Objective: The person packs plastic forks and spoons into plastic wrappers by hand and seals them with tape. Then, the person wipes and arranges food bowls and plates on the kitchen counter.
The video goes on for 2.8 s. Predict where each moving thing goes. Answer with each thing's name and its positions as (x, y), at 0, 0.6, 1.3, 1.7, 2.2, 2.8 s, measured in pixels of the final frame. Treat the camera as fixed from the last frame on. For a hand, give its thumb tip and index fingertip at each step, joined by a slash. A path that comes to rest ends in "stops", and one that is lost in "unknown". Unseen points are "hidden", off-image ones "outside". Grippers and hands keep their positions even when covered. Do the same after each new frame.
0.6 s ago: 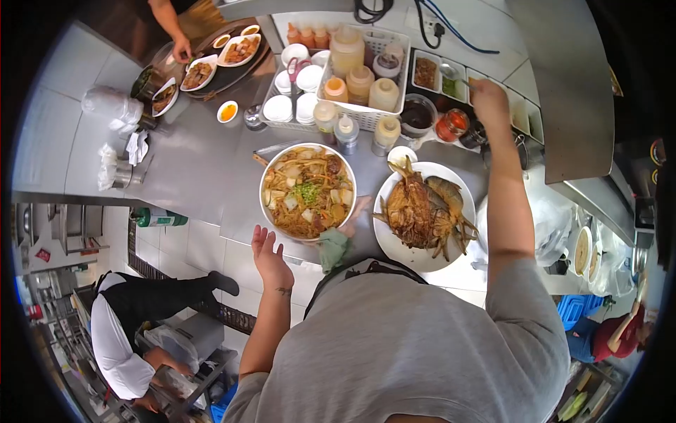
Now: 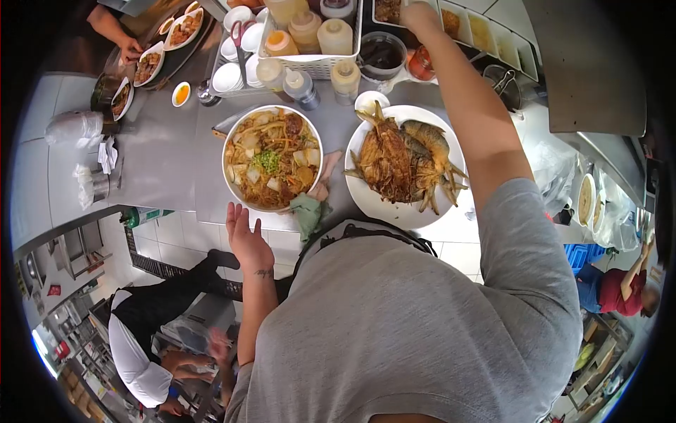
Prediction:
white bowl of noodles: (272, 158) (272, 158) (270, 160) (260, 172) (173, 174) (126, 164)
left hand: (242, 212)/(231, 203) (257, 215)/(252, 207) (266, 205)/(271, 197) (258, 220)/(260, 208) (185, 202)/(184, 193) (307, 214)/(301, 182)
right hand: (406, 14)/(409, 16) (436, 12)/(433, 13) (322, 106)/(300, 96) (424, 14)/(422, 8) (388, 127)/(390, 100) (344, 215)/(345, 189)

